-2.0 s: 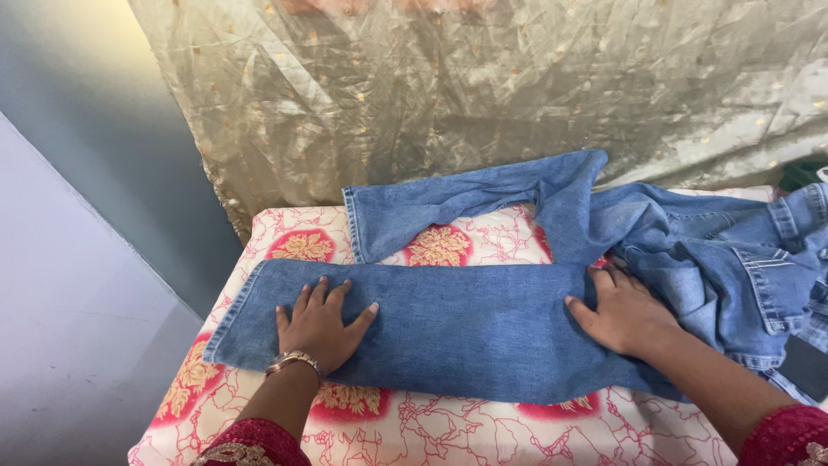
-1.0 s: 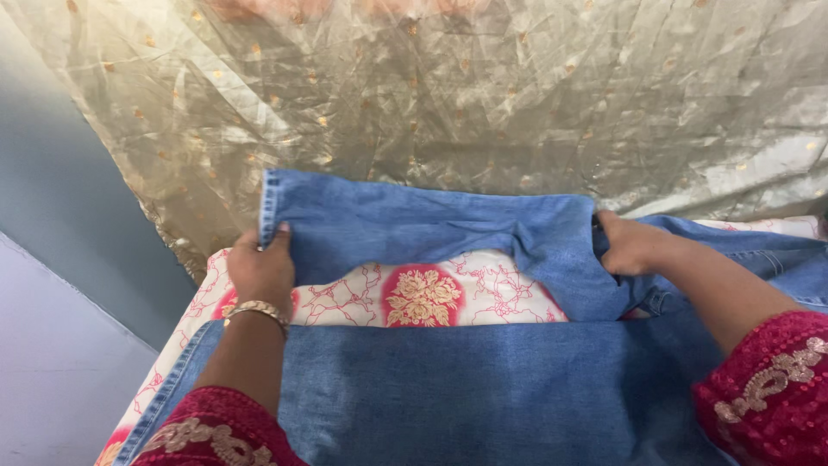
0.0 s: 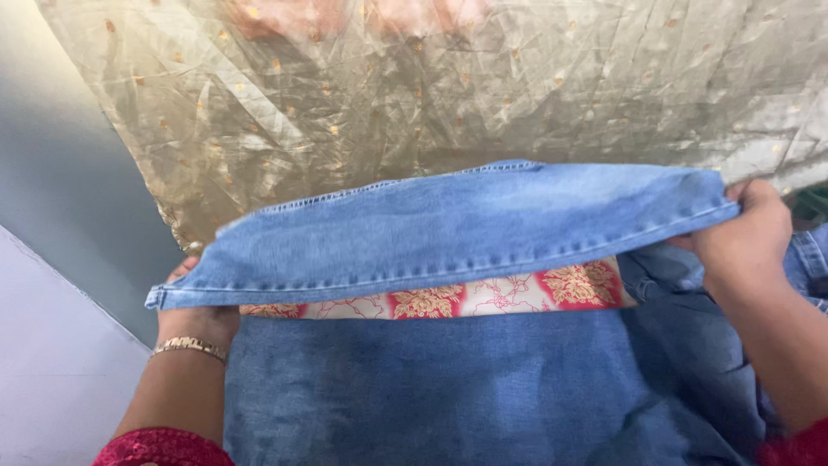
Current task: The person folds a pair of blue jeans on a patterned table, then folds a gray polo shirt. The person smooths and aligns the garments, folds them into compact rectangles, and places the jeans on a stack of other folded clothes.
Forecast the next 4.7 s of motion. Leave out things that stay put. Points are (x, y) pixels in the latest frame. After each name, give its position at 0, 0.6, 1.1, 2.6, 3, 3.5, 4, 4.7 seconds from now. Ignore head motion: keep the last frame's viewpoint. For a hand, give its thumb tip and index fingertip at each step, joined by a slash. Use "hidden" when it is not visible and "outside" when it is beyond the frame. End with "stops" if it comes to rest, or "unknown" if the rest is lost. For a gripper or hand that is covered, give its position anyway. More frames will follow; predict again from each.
blue jeans: (582, 330) (587, 335) (586, 351) (540, 323) (524, 284) (537, 292) (532, 297) (539, 289)
left hand: (203, 256)/(200, 250) (205, 332)/(218, 315) (220, 381)/(195, 392) (202, 282)/(209, 287) (194, 294)/(156, 283) (172, 314)/(154, 308) (296, 330)/(283, 327) (291, 349)/(295, 307)
right hand: (695, 189)/(711, 201) (707, 251)/(752, 248) (663, 336)/(717, 326) (533, 306)/(537, 290) (475, 254)/(488, 201) (500, 329)/(471, 295) (520, 299)/(505, 275) (533, 363)/(535, 314)

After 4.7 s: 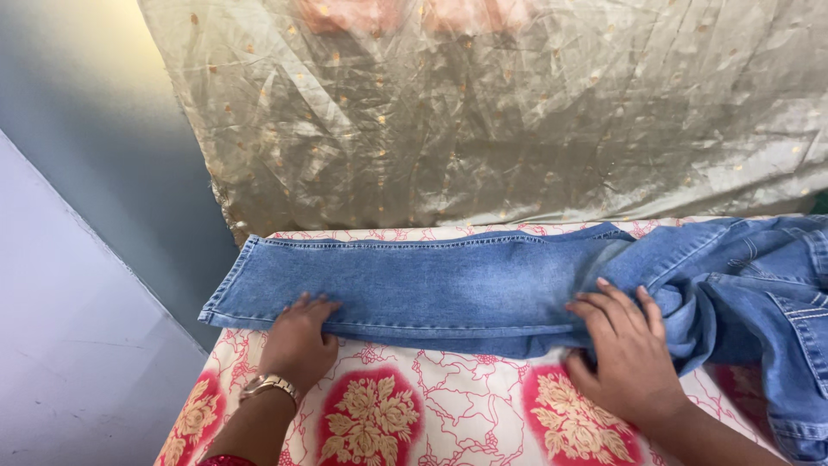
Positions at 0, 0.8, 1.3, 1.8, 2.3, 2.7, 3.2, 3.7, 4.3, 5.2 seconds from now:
blue jeans: (569, 287) (569, 286) (534, 304) (539, 296) (552, 293) (546, 302) (558, 300) (574, 297) (583, 304) (613, 299)
left hand: (330, 335)/(334, 296) (260, 296)/(272, 284) (251, 319)/(239, 326) (472, 354)/(449, 316) (533, 333)/(502, 301) (547, 315)/(509, 296) (529, 314)/(499, 290) (522, 317)/(497, 290) (517, 322)/(499, 296) (581, 309)/(576, 257)
right hand: (567, 354)/(569, 307) (587, 344)/(593, 299) (554, 385)/(567, 284) (625, 304)/(613, 289) (793, 287)/(811, 292) (780, 291)/(762, 295) (776, 280)/(751, 279) (809, 252)/(794, 233) outside outside

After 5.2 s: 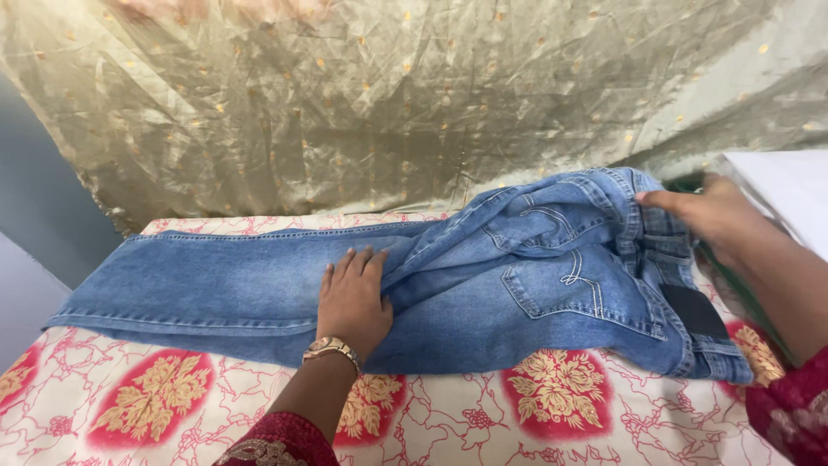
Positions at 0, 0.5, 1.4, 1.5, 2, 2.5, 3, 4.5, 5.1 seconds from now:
blue jeans: (427, 287) (422, 286) (413, 291) (414, 289) (420, 288) (420, 291) (416, 293) (385, 291) (391, 296)
left hand: (382, 297)/(379, 247) (364, 279)/(373, 262) (393, 327)/(387, 308) (381, 324)/(376, 301) (349, 328)/(351, 281) (335, 334)/(345, 317) (329, 345)/(334, 339) (258, 348)/(249, 326) (340, 368)/(330, 301)
right hand: (648, 200)/(675, 188) (687, 229)/(688, 216) (563, 339)/(559, 244) (566, 340)/(565, 260) (629, 327)/(616, 276) (656, 347)/(640, 306) (661, 349)/(645, 320) (510, 325)/(524, 297) (614, 282)/(617, 305)

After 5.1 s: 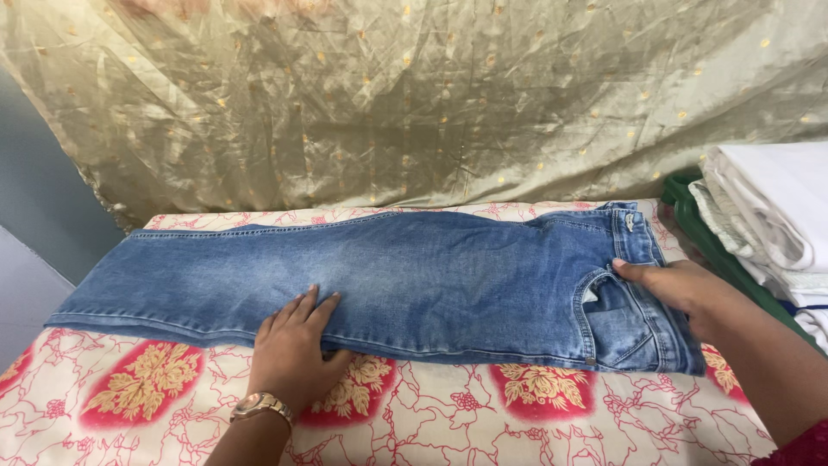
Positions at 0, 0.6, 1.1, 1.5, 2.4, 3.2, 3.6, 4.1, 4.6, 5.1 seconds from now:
left hand: (346, 354)/(335, 290) (369, 356)/(323, 292) (469, 314)/(448, 269) (390, 278)/(339, 250) (478, 301)/(447, 243) (483, 303)/(463, 248) (347, 289)/(299, 260) (218, 304)/(179, 325) (309, 309)/(321, 291) (337, 278)/(338, 275)
right hand: (615, 269)/(618, 293) (628, 267)/(678, 269) (485, 298)/(492, 255) (539, 252)/(574, 234) (469, 221)/(468, 212) (472, 285)/(486, 246) (483, 295)/(514, 252) (381, 366)/(382, 304) (384, 271)/(399, 270) (389, 289)/(399, 287)

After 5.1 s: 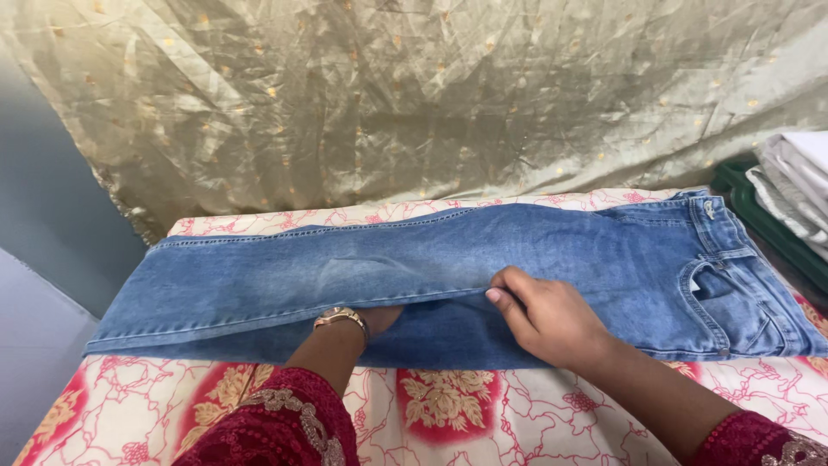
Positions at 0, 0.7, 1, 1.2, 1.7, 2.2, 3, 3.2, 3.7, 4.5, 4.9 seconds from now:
blue jeans: (459, 282) (439, 282) (447, 290) (451, 289) (459, 283) (458, 285) (431, 292) (425, 292) (472, 285) (491, 290) (528, 284)
left hand: (408, 284)/(401, 279) (408, 263)/(398, 257) (391, 306)/(383, 296) (323, 307)/(311, 301) (168, 314)/(171, 317) (122, 302)/(134, 303) (11, 272)/(53, 244) (71, 236)/(78, 210) (287, 313)/(305, 269) (261, 353)/(194, 283) (298, 341)/(274, 304)
right hand: (493, 295)/(497, 292) (489, 314)/(494, 305) (509, 343)/(486, 319) (520, 348)/(487, 318) (484, 347)/(486, 341) (418, 365)/(408, 309) (417, 368)/(411, 310) (417, 368)/(406, 308) (420, 310)/(427, 285) (468, 244)/(460, 244) (608, 220)/(602, 216)

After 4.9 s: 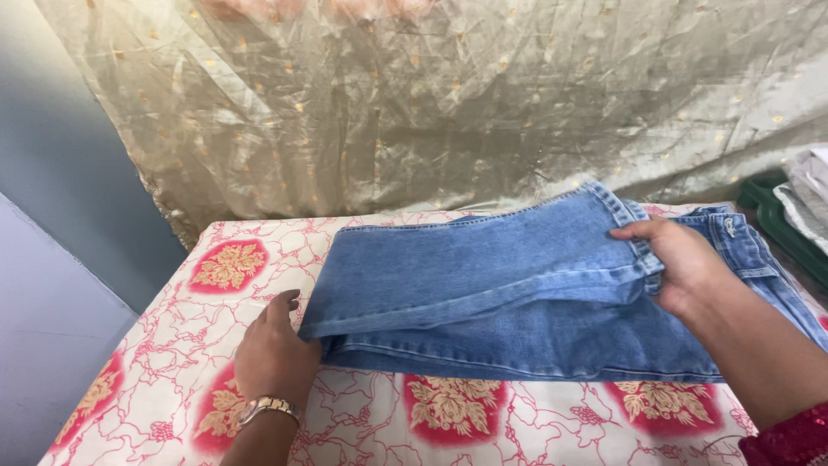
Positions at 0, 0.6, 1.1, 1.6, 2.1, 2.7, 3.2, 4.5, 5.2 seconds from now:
blue jeans: (537, 291) (558, 294) (557, 299) (577, 301) (579, 299) (566, 307) (498, 301) (477, 305) (475, 305)
left hand: (315, 331)/(295, 295) (340, 337)/(323, 308) (345, 334)/(327, 324) (374, 335)/(348, 332) (374, 348)/(355, 306) (383, 292)/(371, 313) (301, 285)/(298, 298) (343, 229)/(332, 210) (350, 253)/(318, 235)
right hand: (617, 232)/(612, 228) (669, 241)/(656, 239) (664, 270)/(655, 274) (739, 287)/(749, 285) (732, 296)/(765, 278) (720, 291)/(736, 317) (657, 264)/(661, 259) (547, 261)/(557, 228) (548, 261)/(557, 229)

